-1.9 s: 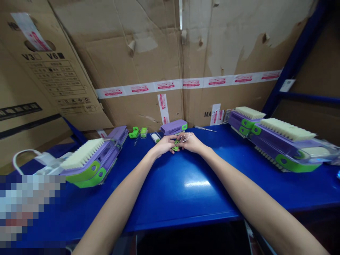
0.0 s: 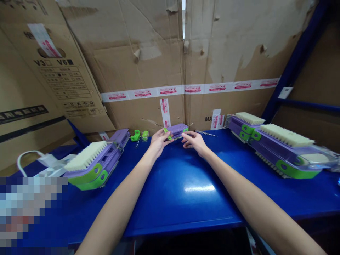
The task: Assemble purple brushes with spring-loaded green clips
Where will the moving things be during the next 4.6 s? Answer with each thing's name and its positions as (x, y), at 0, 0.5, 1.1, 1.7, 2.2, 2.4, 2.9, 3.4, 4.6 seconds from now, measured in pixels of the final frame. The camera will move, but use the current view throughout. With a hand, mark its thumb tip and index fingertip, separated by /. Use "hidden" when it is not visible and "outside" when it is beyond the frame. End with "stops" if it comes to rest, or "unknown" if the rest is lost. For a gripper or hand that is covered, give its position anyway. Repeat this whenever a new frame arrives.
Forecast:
green clip with spring: (167, 132) (141, 130) (141, 132) (141, 132) (149, 133) (159, 134) (162, 136) (165, 136) (179, 140)
left hand: (171, 132)/(168, 129) (144, 128)/(144, 128) (148, 131)/(146, 130) (147, 131)/(147, 131) (157, 131)/(155, 132) (167, 137)/(159, 129) (170, 139)/(160, 132) (172, 141)/(168, 130) (177, 141)/(177, 137)

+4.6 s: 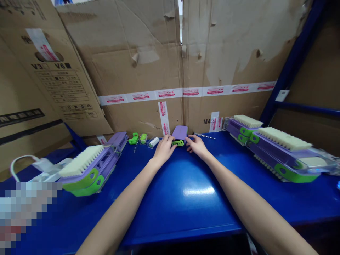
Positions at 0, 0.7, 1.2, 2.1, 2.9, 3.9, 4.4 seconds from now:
purple brush with white bristles: (180, 135) (179, 136) (177, 135) (179, 136) (188, 139) stops
green clip with spring: (178, 143) (190, 144) (185, 145) (173, 137) (187, 144) (192, 147) (190, 147)
left hand: (176, 145)/(176, 140) (179, 148)/(187, 138) (177, 149)/(191, 135) (186, 139)/(169, 132) (192, 153)/(181, 136) (186, 150)/(189, 149) (185, 151)/(188, 149)
right hand: (185, 138)/(186, 137) (190, 135)/(189, 135) (191, 133)/(187, 135) (190, 133)/(185, 137) (191, 132)/(187, 134) stops

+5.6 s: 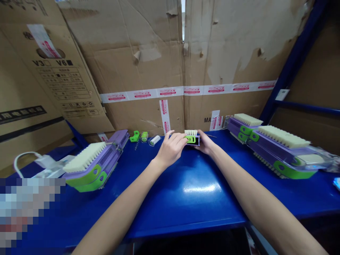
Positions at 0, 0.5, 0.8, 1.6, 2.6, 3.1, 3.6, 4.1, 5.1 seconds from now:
green clip with spring: (191, 140) (189, 141) (191, 141) (193, 141) (190, 143) (191, 145) (193, 146) (190, 143) (190, 142)

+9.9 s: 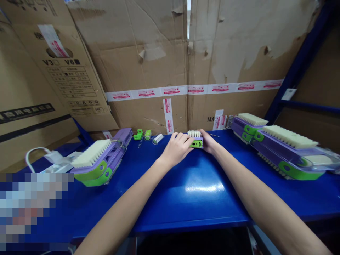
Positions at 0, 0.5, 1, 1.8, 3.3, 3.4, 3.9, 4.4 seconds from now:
purple brush with white bristles: (195, 138) (197, 138) (197, 138) (196, 139) (197, 136) stops
green clip with spring: (196, 144) (198, 142) (198, 143) (197, 144) (196, 139) (202, 137) (200, 140) (201, 141)
small white roller with green end: (158, 139) (158, 139) (158, 139) (158, 139) hidden (160, 137) (166, 139) (164, 141)
left hand: (192, 147)/(193, 140) (191, 146)/(192, 144) (191, 144)/(192, 143) (194, 149)/(192, 144) (167, 139)/(167, 132) (164, 142)/(164, 136) (166, 143)/(166, 136) (161, 138)/(162, 136)
right hand: (196, 130)/(193, 133) (197, 131)/(192, 133) (197, 131)/(191, 133) (196, 131)/(192, 133) (200, 129)/(198, 131) (203, 127)/(200, 130) stops

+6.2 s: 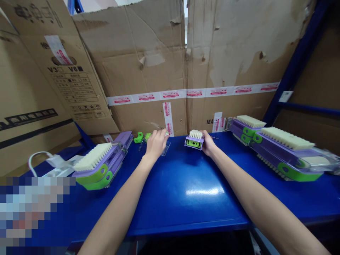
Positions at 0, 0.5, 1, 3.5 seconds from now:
small white roller with green end: (166, 135) (177, 137) (177, 143) (179, 147)
left hand: (168, 136)/(167, 131) (179, 137)/(178, 131) (179, 137)/(176, 136) (186, 145)/(179, 143)

